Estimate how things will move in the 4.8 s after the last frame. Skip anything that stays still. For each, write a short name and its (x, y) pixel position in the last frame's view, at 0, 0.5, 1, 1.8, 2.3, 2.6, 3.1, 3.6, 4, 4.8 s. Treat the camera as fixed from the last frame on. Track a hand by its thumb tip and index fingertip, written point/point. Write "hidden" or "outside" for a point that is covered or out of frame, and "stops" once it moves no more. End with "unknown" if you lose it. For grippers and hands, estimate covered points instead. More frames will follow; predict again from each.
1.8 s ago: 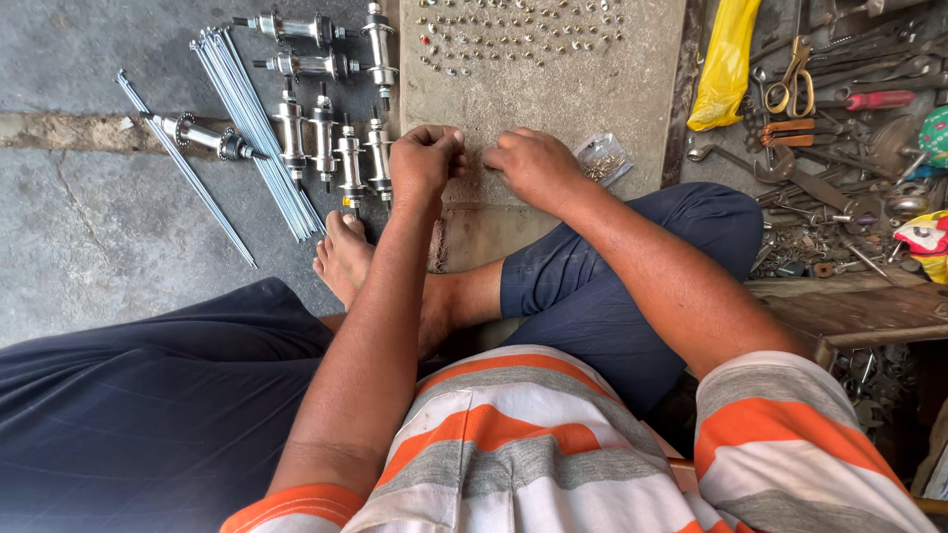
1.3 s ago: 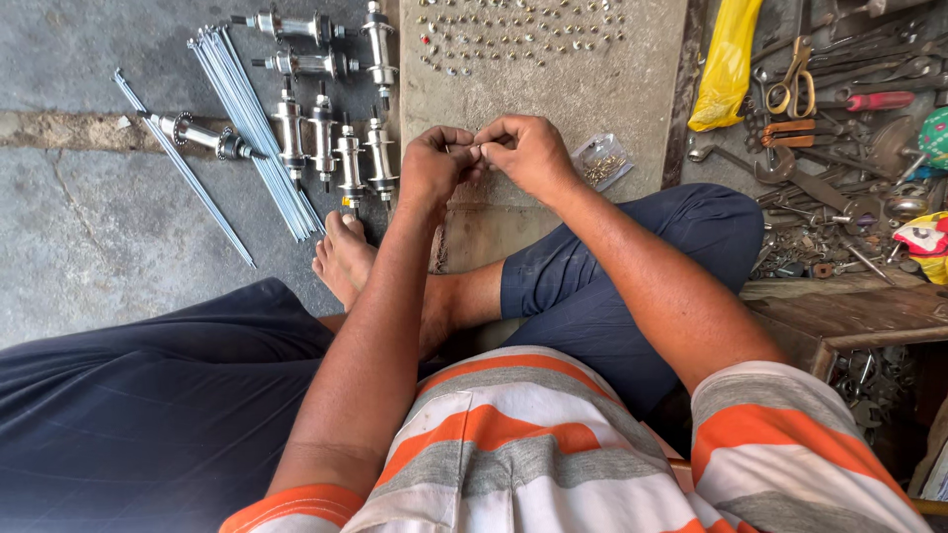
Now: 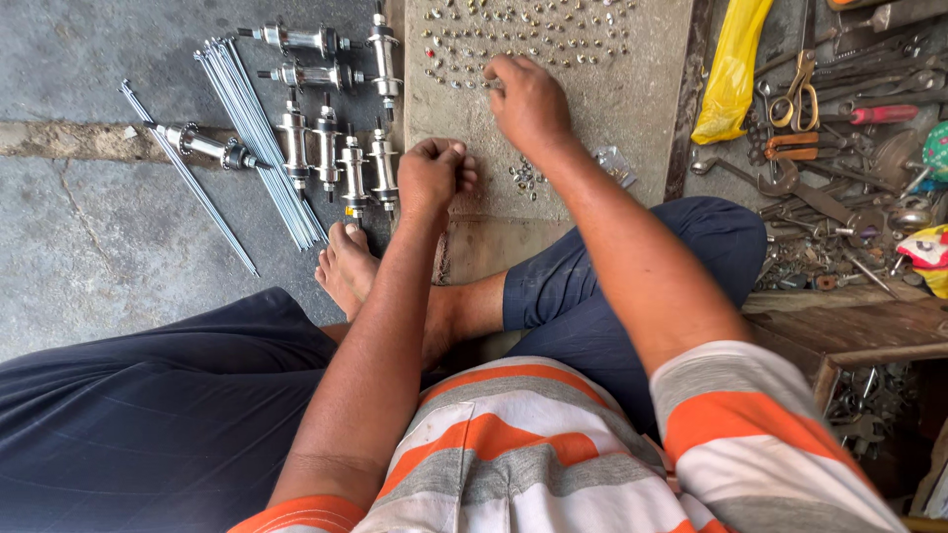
small silver spoke nipple: hidden hidden (476, 149) (465, 133) (480, 114) (489, 102) (504, 81) stops
small silver spoke nipple: hidden hidden hidden hidden hidden hidden hidden hidden (500, 146) (483, 154)
left hand: (458, 143)/(462, 147) (464, 142)/(464, 146) (470, 146)/(474, 156) (455, 154)/(467, 158) (432, 146)/(439, 135) (435, 140)/(452, 144) (465, 143)/(465, 150) (473, 147)/(469, 149) (484, 146)/(485, 156) (475, 146)/(481, 157)
right hand: (492, 94)/(493, 84) (525, 155)/(531, 149) (483, 151)/(480, 149) (488, 144)/(486, 136) (473, 139)/(472, 136) (498, 99)/(497, 96) (510, 89)/(509, 82) (535, 165)/(533, 156) (505, 150)/(508, 145) (486, 156)/(490, 150)

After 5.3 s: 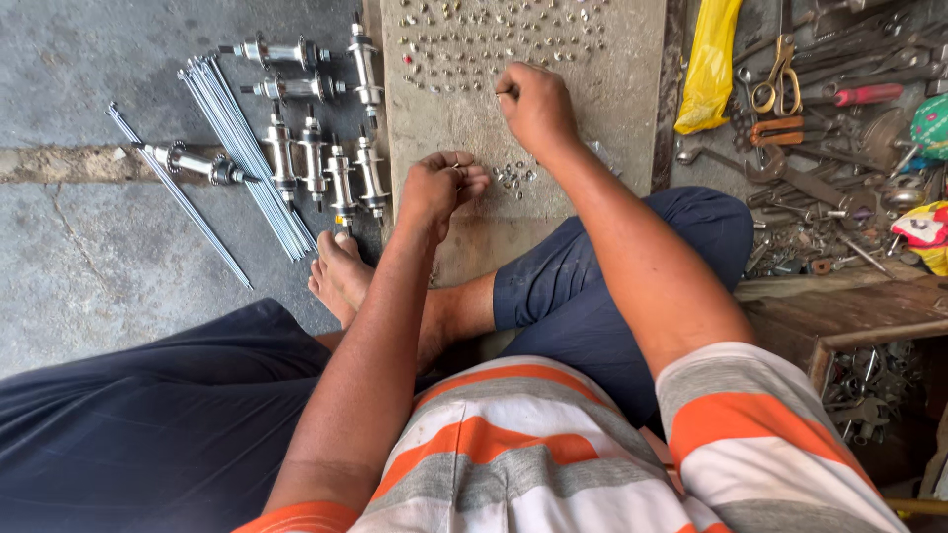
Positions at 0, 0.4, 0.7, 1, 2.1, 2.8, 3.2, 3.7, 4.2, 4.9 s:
small silver spoke nipple: hidden hidden (494, 167) (488, 166) (466, 162) (509, 82) stops
small silver spoke nipple: hidden hidden hidden hidden hidden (541, 154) (539, 150) (480, 161) (472, 156) (519, 84)
right hand: (502, 96)/(502, 92) (503, 104)/(500, 93) (500, 174)/(500, 165) (494, 168)/(498, 160) (477, 163)/(477, 157) (520, 95)/(519, 88) (549, 155)/(549, 145) (489, 160)/(490, 155) (479, 158)/(475, 155) (520, 89)/(523, 81)

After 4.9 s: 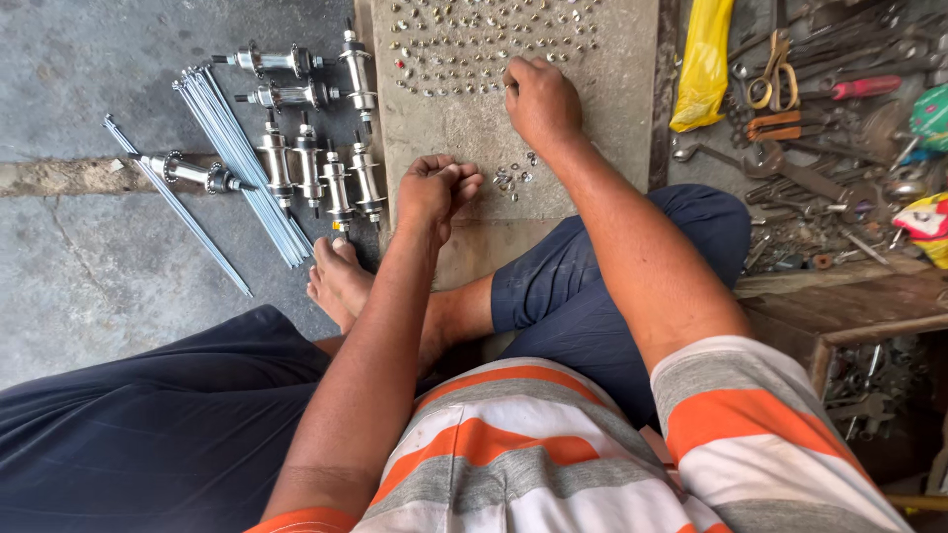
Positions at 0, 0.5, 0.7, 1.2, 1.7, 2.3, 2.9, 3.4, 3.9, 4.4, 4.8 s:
small silver spoke nipple: hidden (530, 149) (522, 148) (502, 145) (488, 151) hidden hidden hidden hidden hidden hidden
left hand: (450, 166)/(450, 161) (453, 162)/(455, 159) (457, 161)/(455, 160) (471, 155)/(475, 165) (484, 148)/(490, 156) (483, 150)/(496, 143) (470, 143)/(472, 148) (473, 143)/(477, 137) (512, 18)/(522, 22) (468, 137)/(475, 138) (462, 157)/(458, 156)
right hand: (510, 91)/(512, 83) (537, 154)/(539, 145) (527, 156)/(532, 148) (506, 154)/(509, 147) (495, 151)/(497, 147) (517, 109)/(519, 100) (549, 196)/(565, 181) (619, 512)/outside (731, 230)/(748, 228) (538, 154)/(528, 149) (530, 153)/(531, 148)

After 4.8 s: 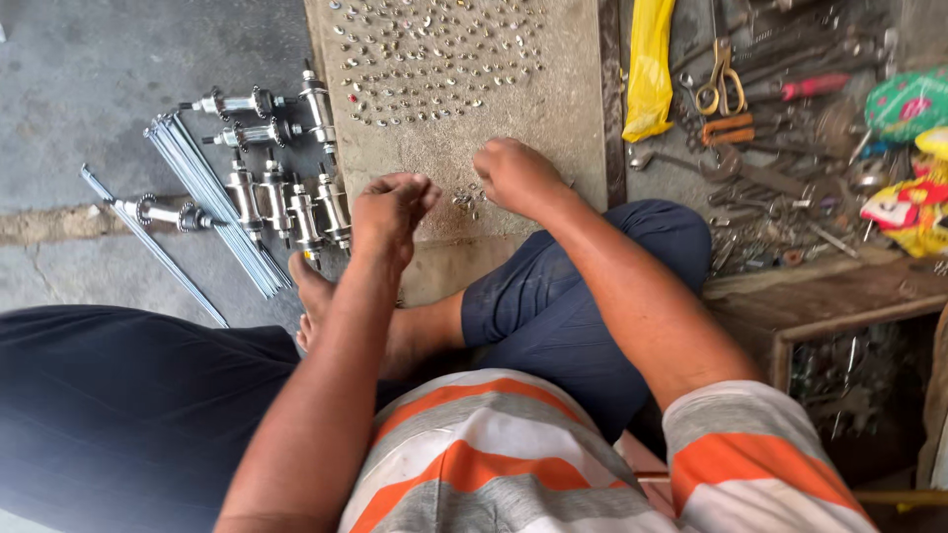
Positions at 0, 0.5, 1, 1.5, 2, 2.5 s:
small silver spoke nipple: (457, 173) (437, 180) (434, 177) (488, 104) hidden hidden
left hand: (415, 182)/(411, 181) (429, 174)/(434, 184) (424, 177)/(436, 181) (419, 187)/(424, 179) (419, 185)/(426, 175) (435, 196)/(447, 184)
right hand: (481, 176)/(482, 171) (442, 175)/(440, 172) (448, 176)/(450, 170) (490, 110)/(495, 99) (483, 205)/(482, 194) (481, 173)/(478, 164)

